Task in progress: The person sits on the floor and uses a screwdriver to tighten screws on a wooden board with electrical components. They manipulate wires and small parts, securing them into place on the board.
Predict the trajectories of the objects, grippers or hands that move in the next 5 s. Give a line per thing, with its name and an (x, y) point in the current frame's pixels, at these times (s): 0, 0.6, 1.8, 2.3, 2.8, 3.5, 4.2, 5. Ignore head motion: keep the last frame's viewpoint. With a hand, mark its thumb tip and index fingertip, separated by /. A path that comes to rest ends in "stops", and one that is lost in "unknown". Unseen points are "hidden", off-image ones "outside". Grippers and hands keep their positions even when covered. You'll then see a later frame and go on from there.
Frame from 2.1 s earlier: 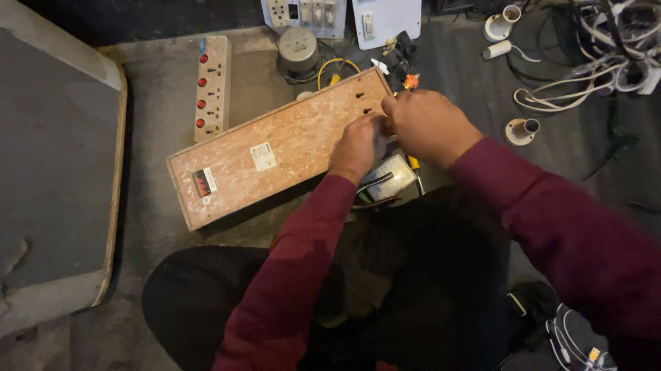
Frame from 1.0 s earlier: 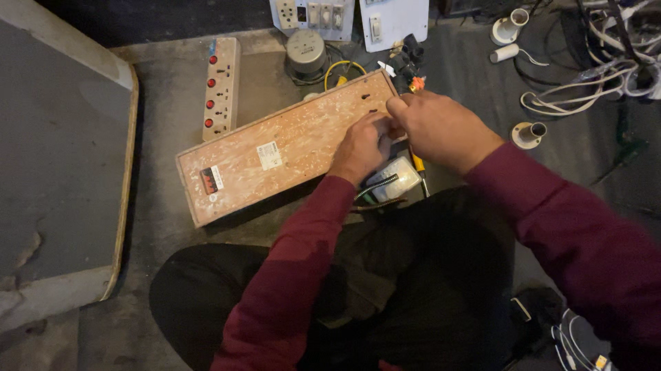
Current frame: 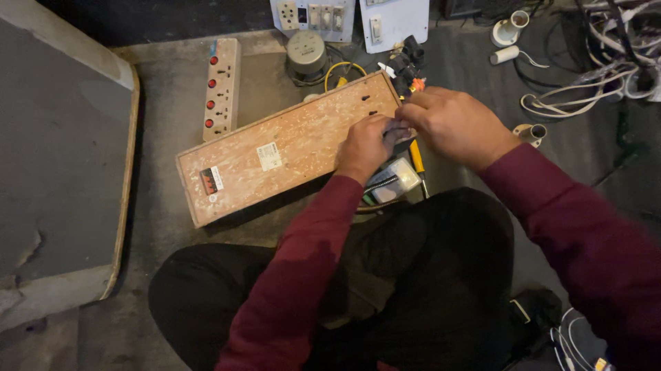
green-handled screwdriver: hidden (400, 111) (414, 107) (410, 107) (404, 109) (414, 109) (410, 106) (407, 111)
left hand: (407, 131)/(401, 125) (394, 128)/(390, 124) (387, 131)/(397, 120) (391, 131)/(396, 122) (391, 132)/(396, 125) (392, 132)/(396, 123) (399, 134)/(400, 126) (391, 135)/(393, 125)
right hand: (412, 125)/(405, 114) (391, 116)/(392, 103) (410, 110)/(414, 97) (402, 113)/(411, 100) (403, 119)/(400, 103) (405, 110)/(412, 96) (409, 115)/(409, 86) (392, 123)/(397, 92)

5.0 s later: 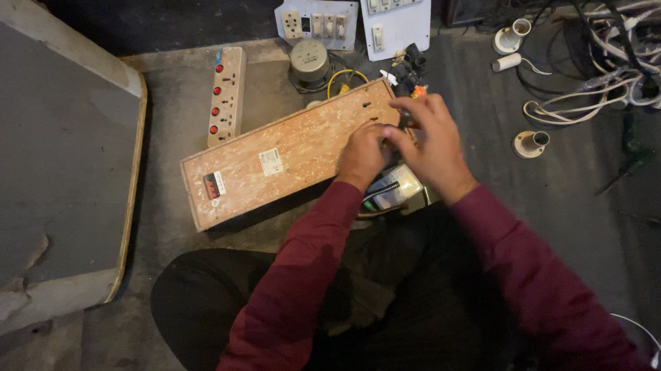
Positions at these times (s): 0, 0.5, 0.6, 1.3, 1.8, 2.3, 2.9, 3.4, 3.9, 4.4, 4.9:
right hand: (390, 131)/(394, 101) (402, 128)/(407, 99) (404, 119)/(412, 91) (405, 128)/(413, 83) (404, 125)/(400, 98) (393, 129)/(398, 102) (403, 120)/(410, 91) (404, 116)/(406, 101) (404, 120)/(410, 83) (406, 114)/(415, 87) (405, 108)/(420, 96)

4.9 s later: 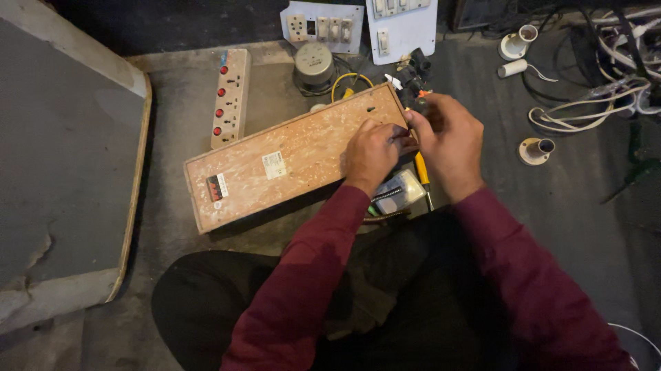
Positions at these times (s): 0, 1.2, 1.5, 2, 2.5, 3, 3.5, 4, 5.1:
right hand: (411, 113)/(426, 101) (405, 128)/(408, 97) (406, 122)/(404, 94) (406, 124)/(404, 94) (405, 119)/(408, 92) (408, 121)/(418, 81) (405, 123)/(407, 94) (403, 122)/(407, 95) (408, 116)/(421, 96)

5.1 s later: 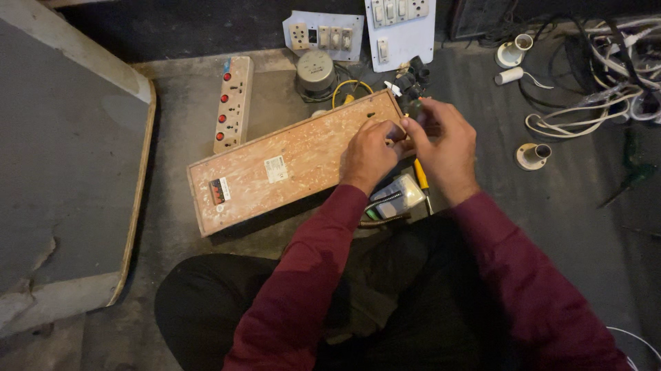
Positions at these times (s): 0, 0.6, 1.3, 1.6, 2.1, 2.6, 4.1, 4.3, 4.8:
green-handled screwdriver: (412, 112) (413, 116) (411, 117) (407, 114) (397, 115) (373, 123) (394, 112) (395, 116) (393, 117)
left hand: (407, 146)/(396, 140) (403, 141)/(401, 134) (403, 139)/(399, 126) (404, 143)/(402, 136) (400, 137)/(390, 134) (382, 145)/(379, 140) (372, 140)/(370, 136) (375, 142)/(374, 136) (375, 147)/(373, 144)
right hand: (407, 121)/(420, 102) (408, 120)/(409, 97) (402, 124)/(407, 97) (403, 126)/(403, 85) (408, 127)/(424, 92) (397, 152)/(403, 150) (415, 167)/(415, 155) (403, 165)/(418, 163) (422, 158)/(431, 157)

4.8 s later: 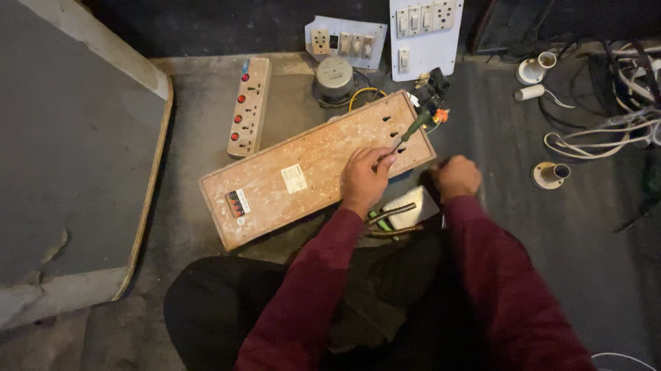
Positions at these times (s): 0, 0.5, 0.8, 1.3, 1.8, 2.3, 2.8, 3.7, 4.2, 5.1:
wooden board (long speaker box): (317, 170) (320, 176) (299, 180) (297, 184) (295, 178) stops
green-handled screwdriver: (413, 129) (424, 148) (405, 141) (412, 136) (403, 102) (401, 103) (400, 101) (397, 92) (393, 90) (388, 85)
left hand: (392, 158)/(390, 154) (398, 169)/(396, 164) (386, 169)/(384, 164) (389, 164)/(387, 155) (385, 121)/(391, 110) (381, 122)/(389, 112) (378, 122)/(388, 110) (377, 114)/(385, 104) (372, 112)/(383, 101) (370, 113)/(381, 101)
right hand: (435, 169)/(444, 169) (442, 136)/(430, 138) (411, 174)/(417, 173) (410, 135)/(408, 126) (394, 105)/(401, 93) (392, 106)/(398, 94) (390, 105)/(397, 95) (383, 95)/(396, 89) (383, 95)/(394, 87) (379, 89)/(393, 83)

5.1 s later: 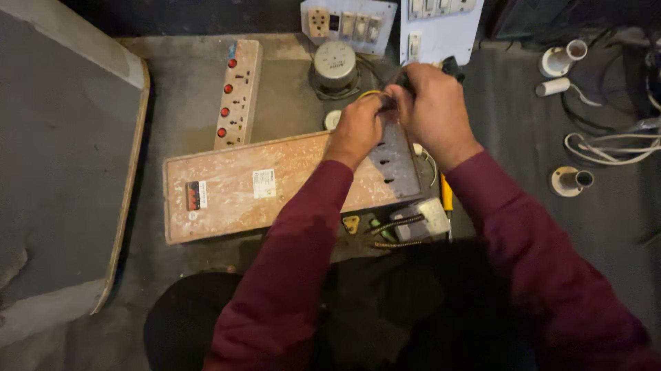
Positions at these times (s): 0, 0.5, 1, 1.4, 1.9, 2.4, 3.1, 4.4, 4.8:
green-handled screwdriver: (401, 85) (386, 93) (396, 91) (383, 94) (400, 93) (395, 95) (387, 103) stops
left hand: (376, 113)/(390, 99) (371, 117)/(381, 106) (377, 115)/(383, 105) (377, 116)/(376, 114) (386, 114)/(397, 104) (380, 119)/(384, 117) (386, 120)/(384, 115) (370, 118)/(372, 116) (378, 119)/(382, 113)
right hand: (390, 89)/(407, 82) (386, 98)/(388, 87) (391, 93)/(395, 83) (378, 99)/(376, 80) (397, 87)/(403, 77) (394, 87)/(393, 77) (395, 59)/(409, 91) (389, 54)/(392, 78) (400, 60)/(396, 92)

